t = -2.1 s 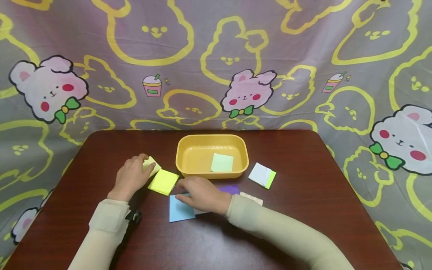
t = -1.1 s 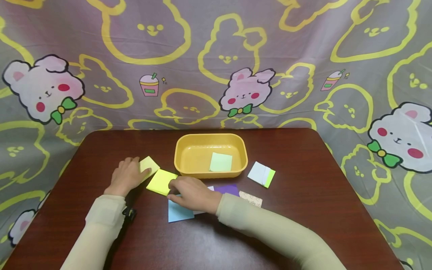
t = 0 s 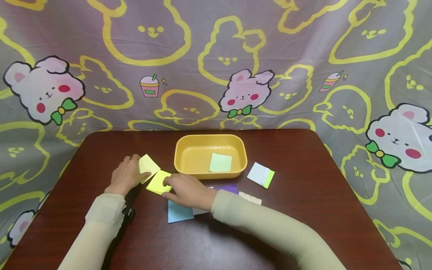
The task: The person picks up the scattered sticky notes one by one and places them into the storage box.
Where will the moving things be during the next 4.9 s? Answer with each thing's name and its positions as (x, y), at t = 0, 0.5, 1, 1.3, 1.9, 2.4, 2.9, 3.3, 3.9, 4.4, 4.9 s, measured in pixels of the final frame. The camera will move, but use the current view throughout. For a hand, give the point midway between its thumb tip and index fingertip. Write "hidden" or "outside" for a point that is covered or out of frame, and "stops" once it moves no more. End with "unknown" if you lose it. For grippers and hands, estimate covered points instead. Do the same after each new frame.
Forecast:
pale yellow sticky note pad: (147, 168) (147, 167) (148, 165) (146, 164) (147, 161) (150, 158) (151, 154) (151, 151) (155, 148) (162, 147) (169, 145)
left hand: (143, 167) (140, 161) (141, 158) (140, 156) (141, 154) (142, 150) (143, 147) (143, 143) (147, 140) (154, 138) (161, 137)
right hand: (163, 191) (162, 188) (161, 185) (161, 182) (162, 177) (164, 173) (164, 169) (165, 168) (168, 165) (173, 164) (178, 161)

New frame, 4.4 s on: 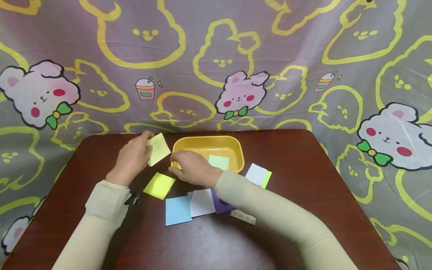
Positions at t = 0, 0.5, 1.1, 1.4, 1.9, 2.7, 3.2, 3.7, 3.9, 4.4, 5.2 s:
pale yellow sticky note pad: (158, 149) (165, 148) (170, 146) (173, 145) (179, 145) (187, 149) (192, 152) (194, 156) (195, 157) (196, 161) (196, 163)
left hand: (151, 141) (157, 139) (164, 137) (168, 136) (174, 137) (184, 141) (189, 143) (192, 148) (193, 149) (192, 153) (197, 157)
right hand: (170, 166) (175, 163) (182, 161) (184, 160) (189, 159) (196, 159) (199, 160) stops

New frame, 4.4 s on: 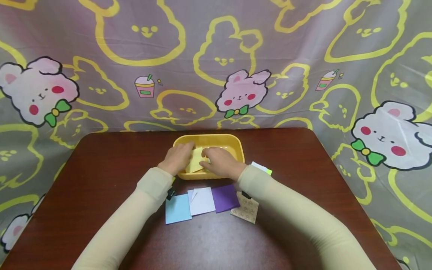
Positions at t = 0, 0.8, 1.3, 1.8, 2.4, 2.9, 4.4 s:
left hand: (192, 152) (197, 155) (199, 154) (199, 154) (197, 152) (197, 152) (207, 155)
right hand: (201, 161) (201, 161) (201, 161) (202, 160) (203, 158) (206, 156) (219, 155)

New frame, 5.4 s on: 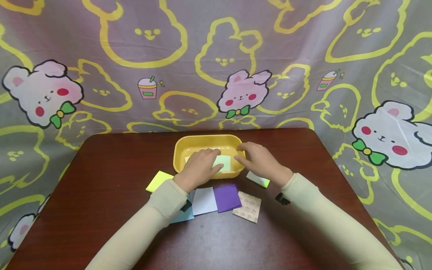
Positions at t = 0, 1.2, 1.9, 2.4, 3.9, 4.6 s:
white and green sticky note pad: (258, 178) (258, 178) (258, 178) (258, 178) (265, 172) (266, 169)
left hand: (221, 160) (234, 167) (242, 171) (247, 175) (253, 182) (256, 185)
right hand: (236, 154) (249, 161) (256, 163) (258, 169) (266, 165) (268, 162)

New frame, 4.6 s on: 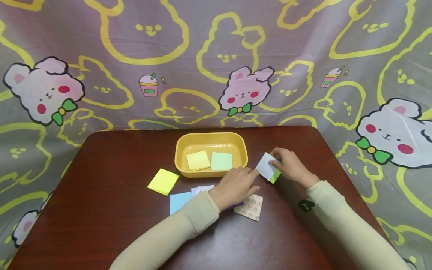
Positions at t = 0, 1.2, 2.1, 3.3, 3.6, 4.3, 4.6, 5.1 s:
white and green sticky note pad: (269, 168) (272, 161) (272, 155) (261, 155) (257, 154) (250, 150) (247, 149) (242, 147)
left hand: (258, 183) (258, 180) (255, 170) (240, 163) (235, 161) (229, 158) (226, 157) (222, 155)
right hand: (270, 160) (274, 153) (274, 147) (263, 147) (260, 146) (252, 142) (248, 140) (243, 138)

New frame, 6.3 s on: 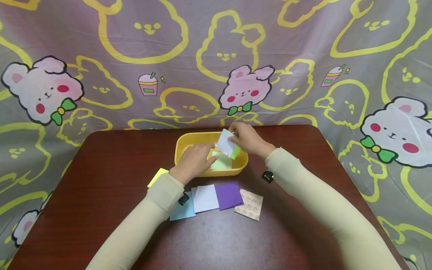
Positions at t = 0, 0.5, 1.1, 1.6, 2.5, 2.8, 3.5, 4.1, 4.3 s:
white and green sticky note pad: (229, 144) (224, 145) (220, 148) (218, 151) (220, 153) stops
left hand: (216, 152) (213, 150) (210, 151) (209, 152) stops
right hand: (228, 135) (224, 136) (221, 139) (219, 142) (219, 142) (220, 145) (218, 143) (214, 145) (214, 145)

